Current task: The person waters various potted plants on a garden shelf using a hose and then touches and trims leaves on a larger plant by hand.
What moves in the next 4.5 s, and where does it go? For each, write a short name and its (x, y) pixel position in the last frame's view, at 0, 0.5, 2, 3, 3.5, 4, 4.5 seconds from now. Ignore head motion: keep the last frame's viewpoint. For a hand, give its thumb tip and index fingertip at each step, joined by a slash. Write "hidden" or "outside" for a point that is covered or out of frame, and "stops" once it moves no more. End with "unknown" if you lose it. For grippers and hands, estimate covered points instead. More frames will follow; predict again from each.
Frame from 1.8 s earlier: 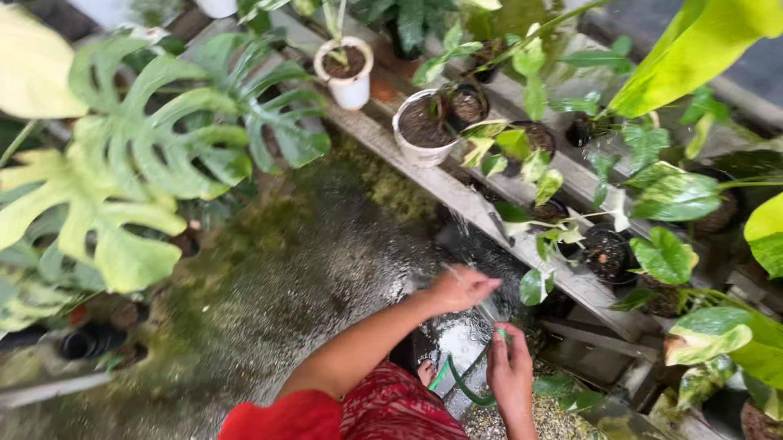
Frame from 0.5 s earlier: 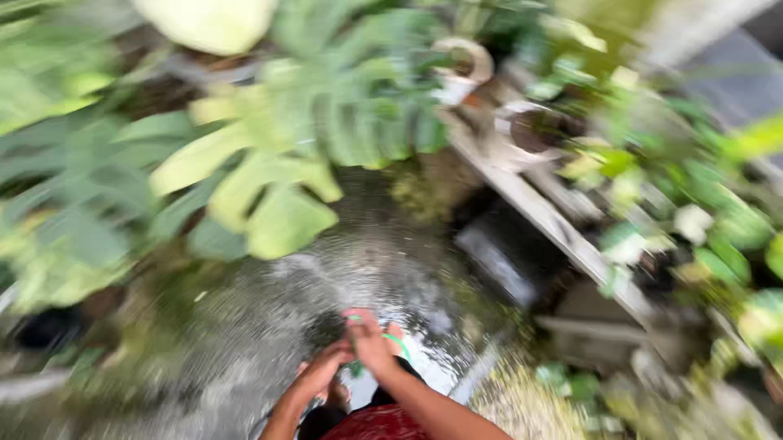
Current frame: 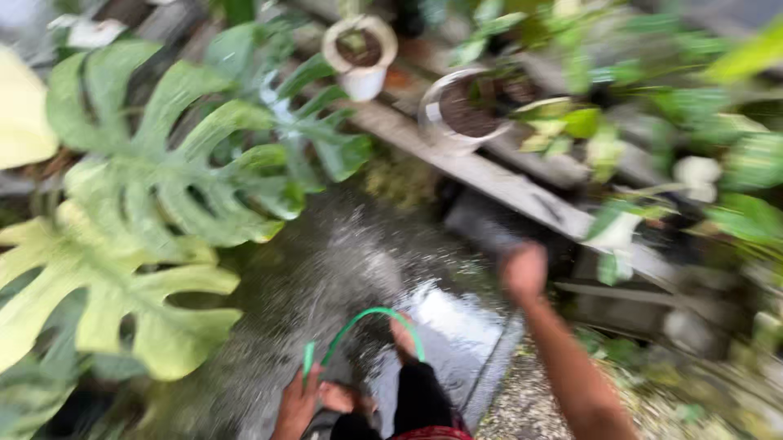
green garden hose: (367, 313) (366, 342) outside (214, 402) (222, 364) (147, 380) (176, 353)
left hand: (314, 365)/(320, 365) outside outside (115, 330)/(129, 323) (170, 310)/(184, 311) (21, 305)/(17, 267) (102, 227)/(102, 206)
right hand: (505, 261)/(510, 252) (597, 276)/(605, 265) (141, 198)/(129, 201) (234, 323)/(239, 314) (179, 261)/(166, 265) (93, 313)/(91, 308) (111, 258)/(118, 248)

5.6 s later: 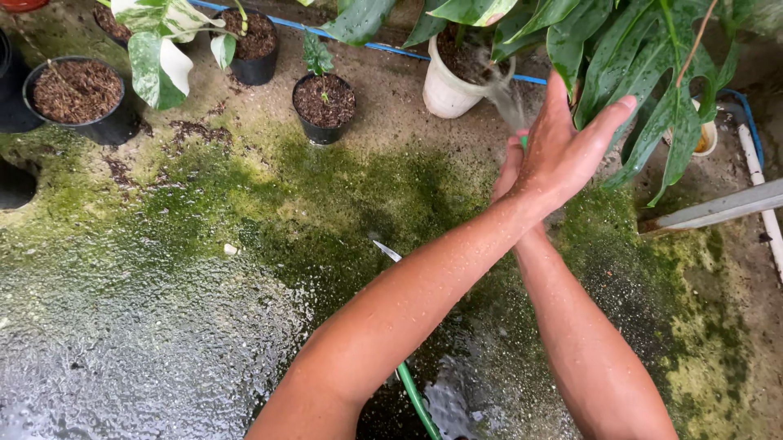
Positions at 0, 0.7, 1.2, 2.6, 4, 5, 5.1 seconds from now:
green garden hose: (411, 389) (408, 390) (420, 243) (423, 383) (428, 385) (454, 332) (463, 332)
left hand: (634, 101)/(558, 62) (632, 88)/(563, 50) (651, 108)/(590, 50) (627, 97)/(542, 48) (622, 102)/(538, 54) (560, 112)/(545, 96) (530, 110)/(525, 91)
right hand: (515, 138)/(514, 136) (510, 132)/(513, 128) (522, 123)/(527, 121) (528, 144)/(525, 147) (518, 143)/(511, 147) (505, 208)/(491, 204) (512, 217)/(496, 217)

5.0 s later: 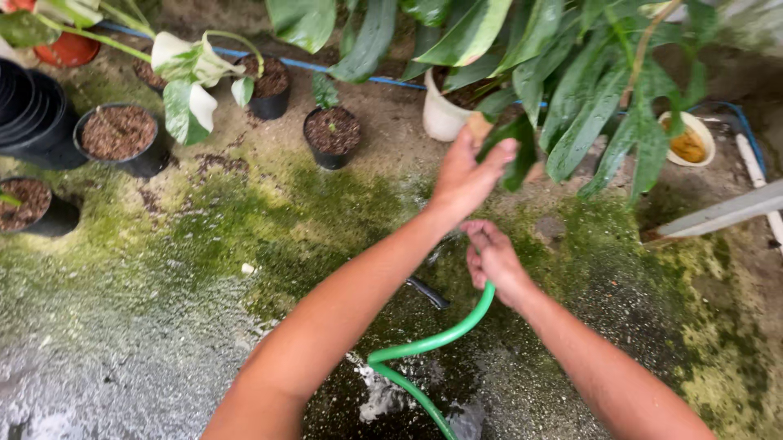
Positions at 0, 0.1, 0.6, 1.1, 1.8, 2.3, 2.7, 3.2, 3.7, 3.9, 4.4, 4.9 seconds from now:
green garden hose: (416, 348) (422, 347) (437, 278) (404, 289) stops
black-handled knife: (421, 287) (421, 287) (421, 287) (411, 247) (484, 176) (460, 100) (454, 97) (459, 111) (447, 98) (471, 126) (502, 123) (479, 118)
left hand: (509, 144)/(498, 131) (486, 144)/(483, 127) (442, 118)/(441, 121) (433, 107)/(428, 99) (446, 92)/(443, 83) (437, 92)/(435, 84) (438, 96)/(439, 90) (437, 102)/(435, 90) (441, 107)/(432, 86) (441, 106)/(432, 87) (454, 117)/(452, 121) (449, 120)/(451, 120)
right hand: (474, 233)/(463, 230) (481, 241)/(468, 242) (531, 243)/(536, 249) (413, 260)/(418, 243) (476, 191)/(485, 192) (472, 114)/(483, 113) (463, 109)/(473, 104) (471, 125)/(480, 123) (457, 113)/(467, 113) (487, 142)/(493, 142) (503, 136)/(509, 130) (488, 131)/(498, 130)

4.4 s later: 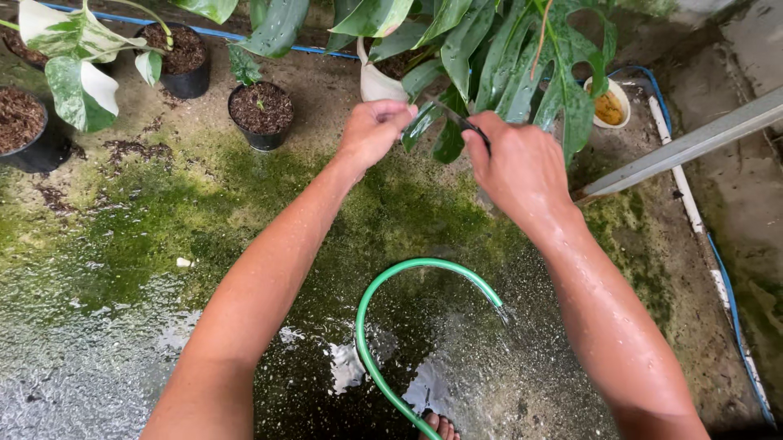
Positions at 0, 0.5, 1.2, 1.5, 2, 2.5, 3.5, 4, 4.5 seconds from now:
black-handled knife: (467, 125) (441, 118) (452, 118) (439, 114) (441, 114) (498, 176) (582, 146) (504, 175) (467, 141)
left hand: (412, 110)/(410, 113) (408, 113)/(409, 112) (411, 118)/(411, 117) (408, 117)/(410, 116) (392, 112)/(396, 114) (345, 94)/(351, 112) (480, 131)/(471, 133) (401, 125)/(395, 116) (427, 123)/(424, 136)
right hand: (468, 136)/(474, 128) (451, 130)/(462, 127) (456, 132)/(462, 128) (440, 128)/(449, 124) (429, 128)/(435, 126) (482, 185)/(480, 171) (547, 158)/(553, 147) (478, 180)/(470, 172) (446, 132)/(430, 141)

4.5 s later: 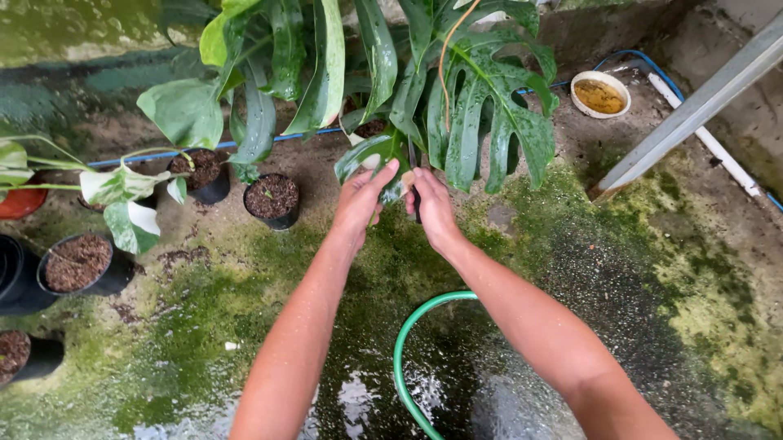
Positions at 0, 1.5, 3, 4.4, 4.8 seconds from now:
black-handled knife: (415, 181) (432, 212) (404, 212) (410, 164) (410, 166)
left hand: (392, 169)/(396, 180) (401, 179)/(405, 175) (390, 159)/(394, 158) (392, 177)/(390, 167) (390, 179)/(391, 171)
right hand: (417, 173)/(405, 183) (430, 203)/(427, 194) (409, 222)/(407, 212) (438, 169)/(420, 155) (443, 174)/(421, 159)

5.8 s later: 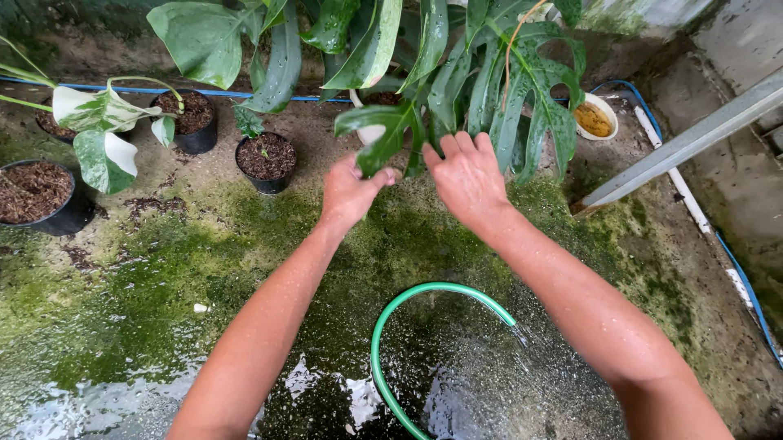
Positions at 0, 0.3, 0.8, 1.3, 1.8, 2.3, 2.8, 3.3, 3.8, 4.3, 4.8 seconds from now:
green garden hose: (384, 314) (384, 314) (384, 314) (418, 305) (454, 372) (402, 388) (289, 342) stops
black-handled knife: (448, 180) (455, 199) (479, 286) (532, 265) (441, 269) (427, 227) (412, 184) (385, 99) (375, 94) (378, 103) (400, 166)
left hand: (392, 174)/(385, 167) (384, 194)/(381, 192) (390, 229)/(389, 238) (401, 205)/(401, 241) (406, 187)/(415, 211) (354, 117)/(357, 113) (376, 94)/(371, 88) (360, 95)/(358, 89) (361, 96)/(359, 89) (364, 99)/(359, 92) (334, 114)/(346, 112)
right hand: (447, 171)/(431, 146) (473, 218)/(461, 199) (473, 288)/(482, 291) (512, 272)/(526, 283) (424, 271)/(409, 266) (415, 298)/(422, 294) (430, 197)/(428, 203) (400, 114)/(400, 106) (386, 106)/(390, 107) (392, 119)/(393, 112) (412, 181)/(407, 180)

